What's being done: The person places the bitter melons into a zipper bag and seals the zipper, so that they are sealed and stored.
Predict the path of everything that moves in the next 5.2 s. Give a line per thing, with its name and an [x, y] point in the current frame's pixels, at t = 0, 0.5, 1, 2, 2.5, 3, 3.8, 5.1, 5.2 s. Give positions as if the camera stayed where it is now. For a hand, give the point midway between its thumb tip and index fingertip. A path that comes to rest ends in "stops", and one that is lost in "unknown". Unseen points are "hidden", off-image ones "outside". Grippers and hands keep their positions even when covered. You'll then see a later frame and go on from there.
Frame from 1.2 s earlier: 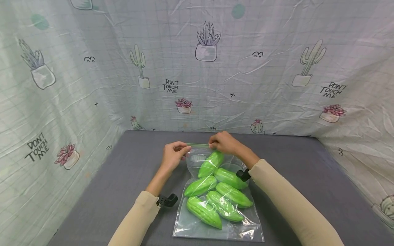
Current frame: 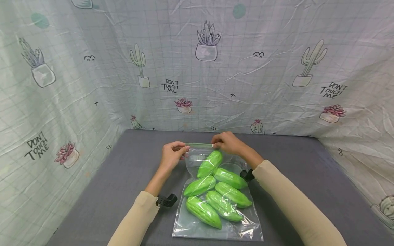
right hand: [211, 146] [212, 147] [212, 147] [213, 149] [215, 148] [216, 148] [218, 148] [223, 148] [223, 148]

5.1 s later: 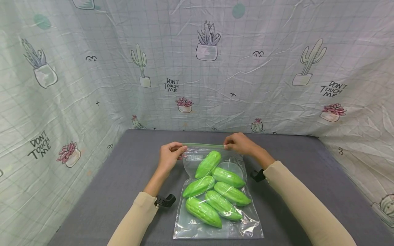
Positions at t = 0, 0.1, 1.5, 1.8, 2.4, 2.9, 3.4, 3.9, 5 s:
right hand: [223, 147] [223, 147] [227, 148] [229, 148] [230, 148] [232, 148] [233, 149] stops

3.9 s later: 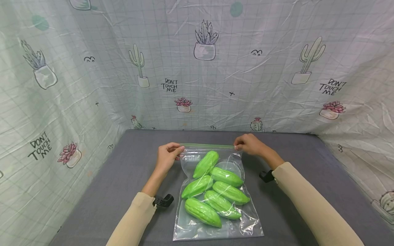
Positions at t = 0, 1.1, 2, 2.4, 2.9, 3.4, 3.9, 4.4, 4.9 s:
left hand: [182, 148] [182, 147] [181, 147] [182, 147] [180, 145] [183, 149] [182, 150] [182, 162] [183, 171]
right hand: [233, 148] [235, 148] [236, 148] [238, 147] [235, 145] [236, 147] [236, 153] [239, 168] [243, 182]

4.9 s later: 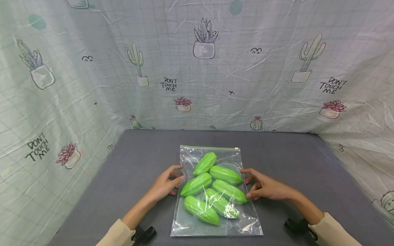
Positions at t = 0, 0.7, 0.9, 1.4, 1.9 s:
left hand: [183, 172] [185, 184] stops

